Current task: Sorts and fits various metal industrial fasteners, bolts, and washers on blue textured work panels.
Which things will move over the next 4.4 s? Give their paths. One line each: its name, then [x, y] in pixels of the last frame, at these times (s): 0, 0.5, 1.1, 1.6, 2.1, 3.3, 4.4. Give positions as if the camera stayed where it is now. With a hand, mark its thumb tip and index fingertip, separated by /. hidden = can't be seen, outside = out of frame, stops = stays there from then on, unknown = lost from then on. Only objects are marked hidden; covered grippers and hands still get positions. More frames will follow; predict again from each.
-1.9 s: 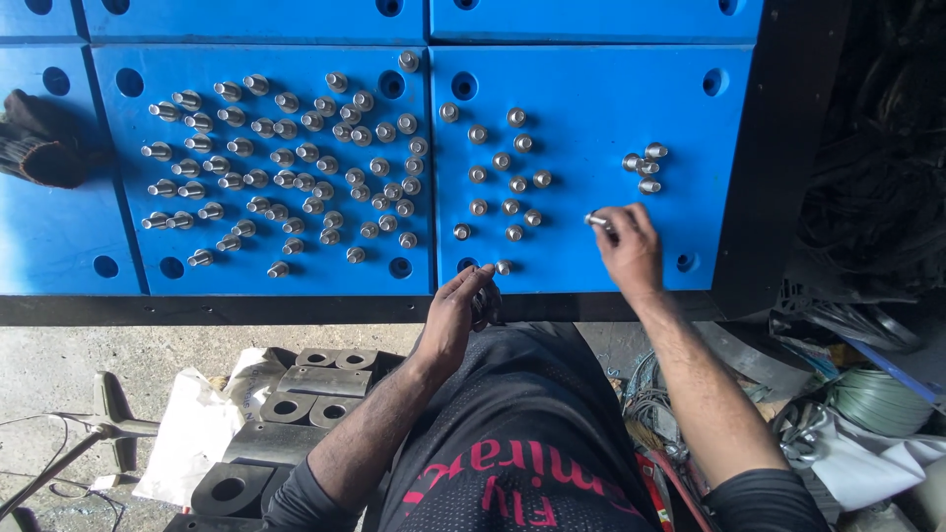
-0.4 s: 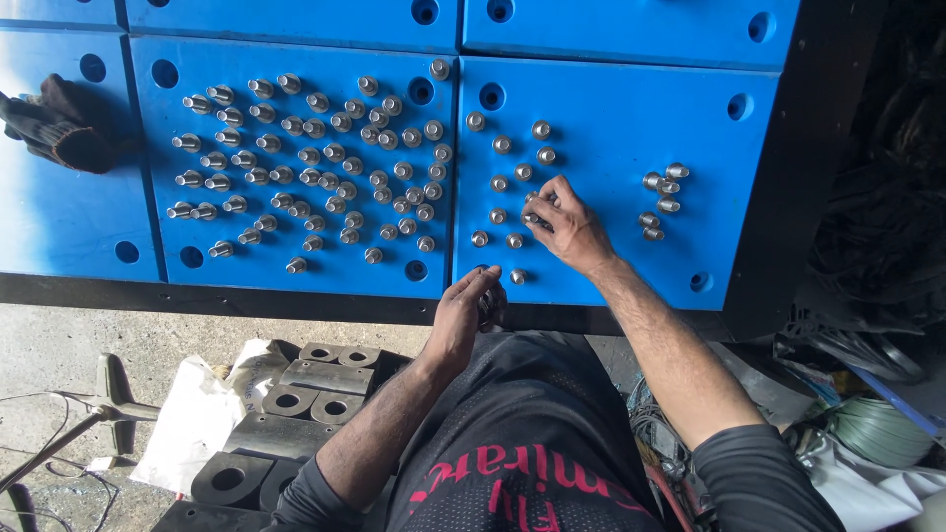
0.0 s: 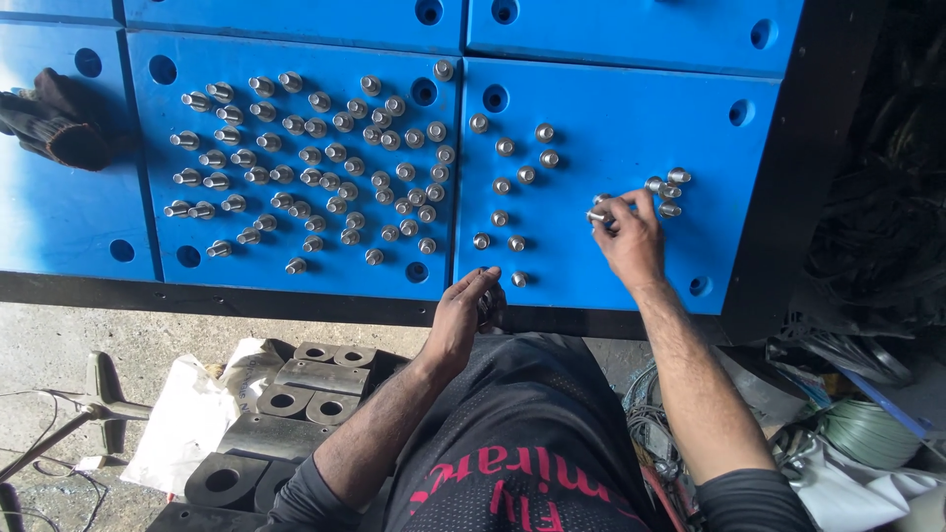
small bunch of steel bolts: [600, 210] [607, 200] [590, 187] stops
cluster of steel bolts: [519, 279] [519, 279] [519, 279] [477, 256] [476, 251] [453, 214] hidden
left hand: [491, 270]/[500, 284] [487, 289]/[499, 300] [437, 331]/[451, 346] [427, 337]/[441, 350] [386, 323]/[398, 336] [209, 307]/[226, 327] [155, 233]/[187, 247]
right hand: [592, 224]/[597, 212] [584, 208]/[598, 174] [517, 269]/[516, 224] [484, 257]/[479, 239] [489, 251]/[488, 224] [485, 224]/[492, 201] [373, 133]/[374, 83]

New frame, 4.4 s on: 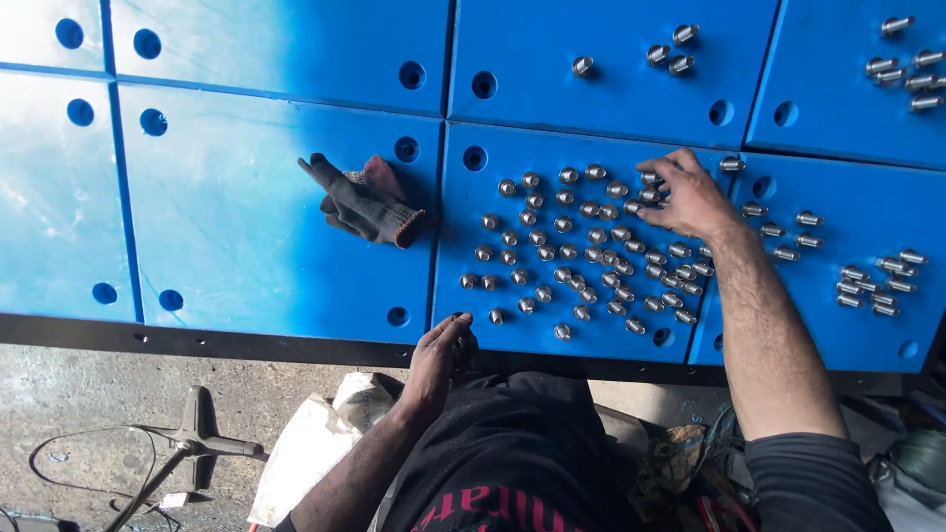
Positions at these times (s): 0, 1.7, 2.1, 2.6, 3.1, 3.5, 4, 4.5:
handful of steel bolts: hidden hidden [737, 170] [717, 207] [695, 213] [750, 62] hidden hidden
right hand: [640, 217]/[641, 169] outside [728, 198]/[733, 166] [717, 233]/[708, 195] [697, 228]/[695, 211] [751, 66]/[759, 46] unknown

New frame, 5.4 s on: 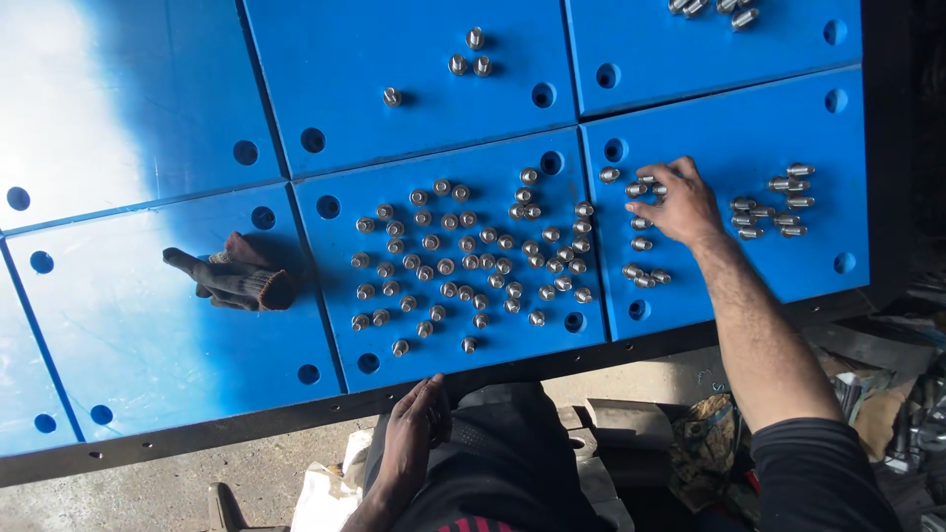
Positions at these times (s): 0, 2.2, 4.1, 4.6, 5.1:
handful of steel bolts: [647, 186] hidden outside hidden hidden
right hand: [630, 211]/[641, 175] [404, 181]/[406, 154] outside [360, 115]/[355, 89] [727, 276]/[748, 272]

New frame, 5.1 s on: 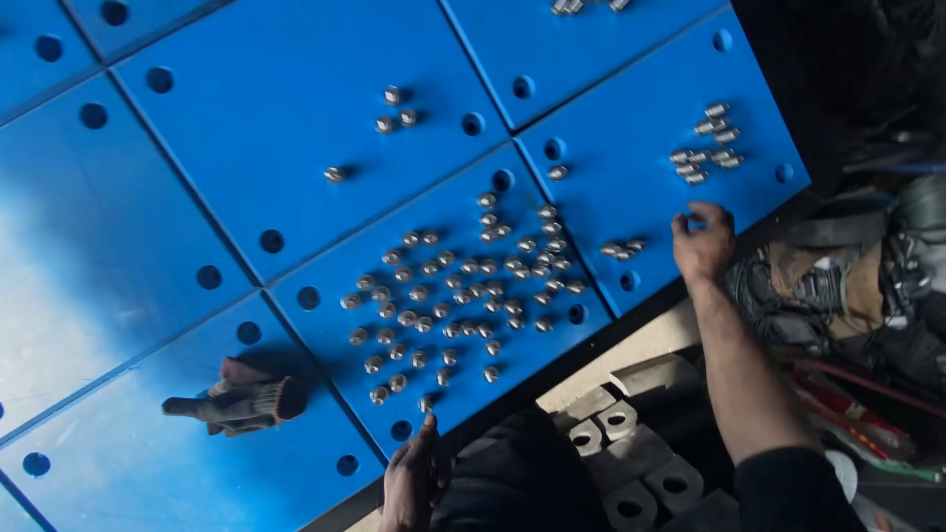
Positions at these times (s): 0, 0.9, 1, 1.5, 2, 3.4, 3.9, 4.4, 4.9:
cluster of steel bolts: [622, 250] [622, 250] [622, 250] [622, 250] [623, 256] [558, 188] [564, 183] [566, 170] [401, 186]
left hand: [424, 419]/[435, 459] [478, 406]/[489, 438] [475, 408]/[485, 441] [466, 417]/[477, 449] [466, 418]/[477, 448] [454, 416]/[464, 450] [445, 422]/[454, 458] [446, 422]/[456, 457] [463, 423]/[473, 445]
right hand: [676, 220]/[693, 209] [653, 163]/[667, 153] [657, 165]/[675, 147] [639, 255]/[652, 229] [607, 264]/[618, 249] [545, 194]/[556, 172] [552, 195]/[574, 169] [556, 170]/[573, 170] [399, 177]/[422, 176]

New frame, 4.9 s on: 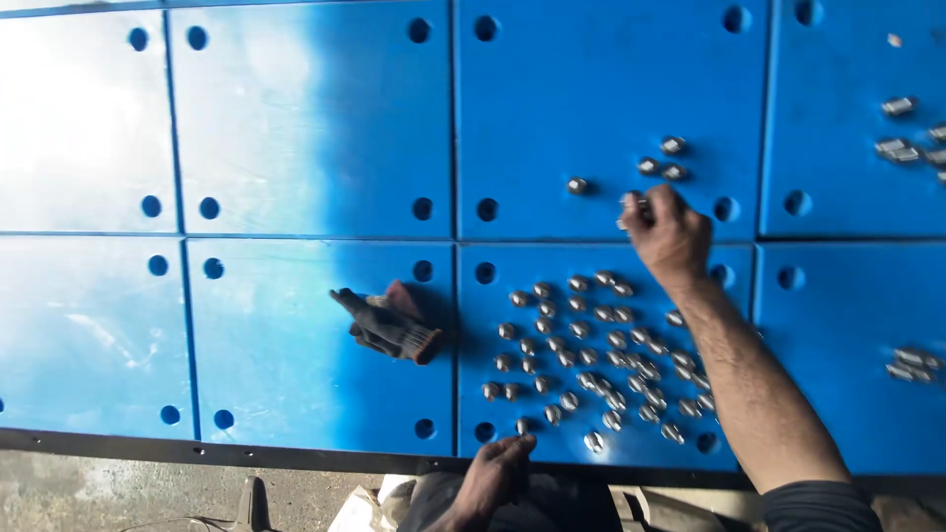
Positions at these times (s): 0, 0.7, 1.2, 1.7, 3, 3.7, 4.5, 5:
dark work gloves: [390, 324] [390, 324] [406, 379] [416, 461] [444, 452] [452, 453] [417, 462] [332, 480]
cluster of steel bolts: [637, 210] [335, 115] hidden hidden [336, 129] stops
three steel bolts: hidden hidden hidden [731, 329] [731, 329] [730, 321] [455, 272] [195, 173]
left hand: [526, 434]/[523, 459] [435, 422]/[436, 448] [396, 385]/[415, 373] [412, 436]/[426, 437] [428, 432]/[438, 437] [436, 427]/[446, 433] [422, 435]/[438, 440] [357, 474]/[370, 472]
right hand: [626, 195]/[645, 207] [366, 124]/[390, 90] [422, 359]/[440, 349] [478, 417]/[483, 393] [715, 328]/[758, 265] [715, 307]/[721, 294] [488, 258]/[487, 244] [231, 167]/[234, 162]

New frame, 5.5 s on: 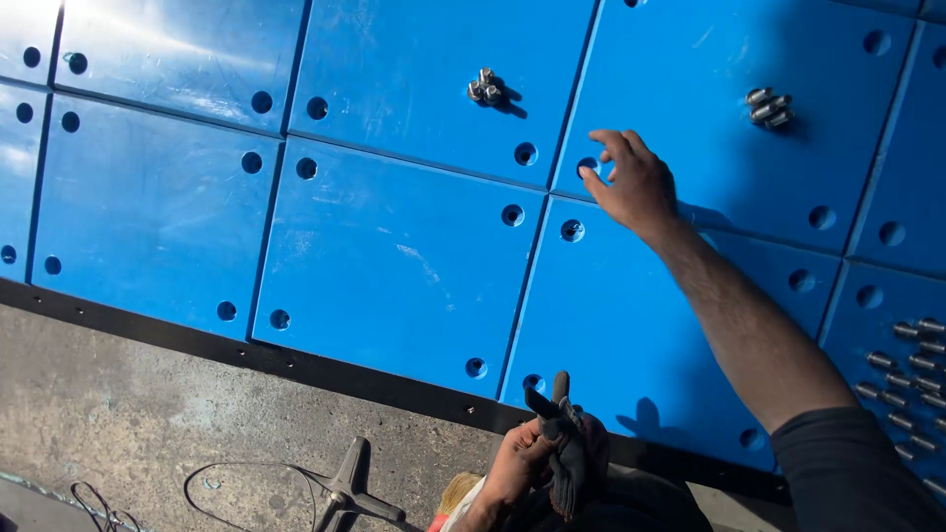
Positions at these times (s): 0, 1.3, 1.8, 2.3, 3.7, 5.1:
dark work gloves: [569, 443] [565, 439] [454, 394] [437, 350] [588, 290] hidden
single steel bolt: hidden [568, 123] [508, 40] stops
handful of steel bolts: hidden hidden hidden [760, 387] [776, 343] outside
left hand: [553, 433]/[562, 439] [549, 427]/[557, 436] [447, 378]/[446, 392] [428, 334]/[424, 347] [587, 300]/[577, 277] [655, 338]/[640, 349]
right hand: [583, 177]/[594, 141] [556, 122]/[557, 120] [546, 169]/[564, 145] [750, 431]/[805, 446] [754, 340]/[777, 335] outside

